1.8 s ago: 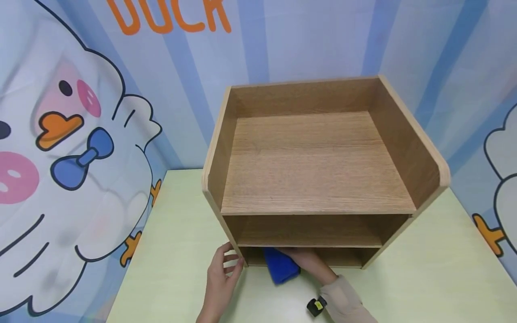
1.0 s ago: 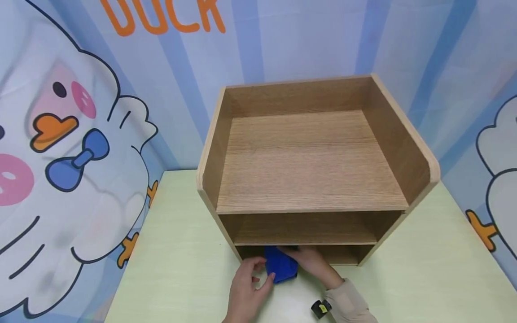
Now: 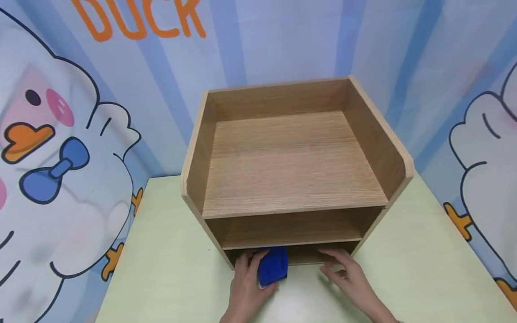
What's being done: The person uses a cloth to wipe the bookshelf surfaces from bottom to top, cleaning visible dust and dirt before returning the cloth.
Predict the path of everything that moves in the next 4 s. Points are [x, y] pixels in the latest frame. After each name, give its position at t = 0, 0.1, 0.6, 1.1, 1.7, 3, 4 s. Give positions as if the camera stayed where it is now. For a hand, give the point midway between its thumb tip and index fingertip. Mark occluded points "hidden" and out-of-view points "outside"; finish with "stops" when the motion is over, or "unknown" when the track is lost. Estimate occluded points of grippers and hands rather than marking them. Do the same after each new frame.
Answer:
blue and black cleaning cloth: [273, 266] [273, 267] [274, 263] [277, 261] [294, 257] [319, 251] [338, 251]
left hand: [272, 259] [272, 259] [270, 253] [272, 252] [285, 242] [312, 251] [325, 230]
right hand: [315, 250] [325, 254] [362, 233] [361, 220] stops

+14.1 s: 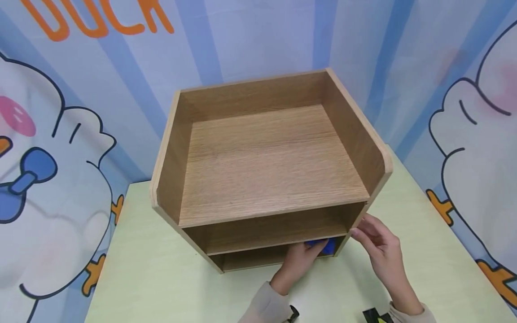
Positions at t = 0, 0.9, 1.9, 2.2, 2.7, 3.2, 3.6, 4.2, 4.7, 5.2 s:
blue and black cleaning cloth: [325, 247] [330, 258] [326, 263] [327, 264] [330, 266] [339, 262] [338, 261] [305, 264] [283, 267] [257, 270]
left hand: [316, 225] [323, 244] [319, 255] [320, 256] [321, 258] [330, 250] [326, 249] [292, 250] [268, 254] [243, 257]

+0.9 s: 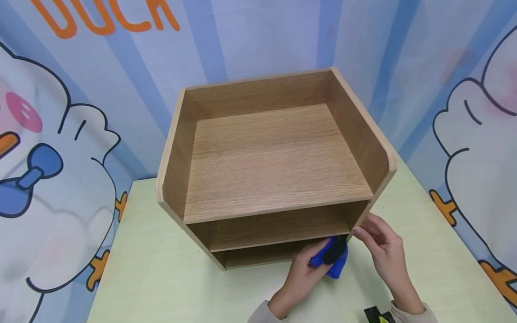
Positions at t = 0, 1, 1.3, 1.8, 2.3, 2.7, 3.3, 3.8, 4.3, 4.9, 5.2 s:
blue and black cleaning cloth: [332, 257] [328, 261] [330, 262] [332, 265] [341, 261] [340, 260] [308, 262] [286, 265] [260, 268] [232, 271] [225, 273]
left hand: [325, 243] [321, 253] [322, 255] [323, 257] [332, 249] [328, 248] [294, 248] [271, 252] [246, 254] [219, 258] [211, 259]

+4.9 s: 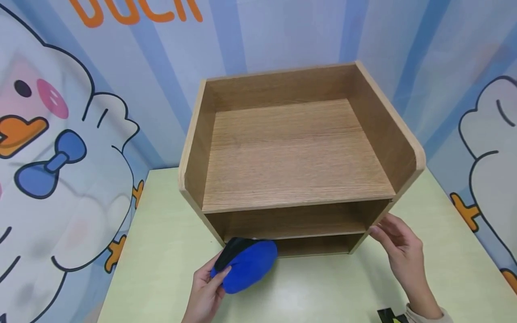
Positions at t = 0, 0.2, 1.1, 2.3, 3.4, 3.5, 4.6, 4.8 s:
blue and black cleaning cloth: [245, 264] [238, 265] [237, 268] [245, 270] [281, 273] [283, 275] [291, 286] [292, 288]
left hand: [232, 249] [225, 251] [225, 255] [232, 261] [265, 267] [267, 268] [276, 275] [277, 278]
right hand: [363, 213] [364, 214] [363, 215] [365, 218] [296, 260] [294, 262] [294, 280] [295, 283]

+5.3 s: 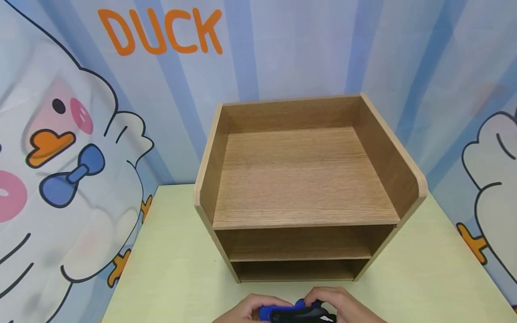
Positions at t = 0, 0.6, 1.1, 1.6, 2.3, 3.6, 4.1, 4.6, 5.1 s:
blue and black cleaning cloth: [296, 313] [303, 310] [322, 302] [338, 290] [344, 278] [341, 241] [335, 240] [329, 237] [322, 238]
left hand: [283, 299] [275, 289] [255, 281] [232, 275] [220, 241] [222, 228] stops
right hand: [302, 307] [310, 298] [330, 289] [345, 279] [355, 272] [333, 239] [334, 232] [336, 224] [327, 226]

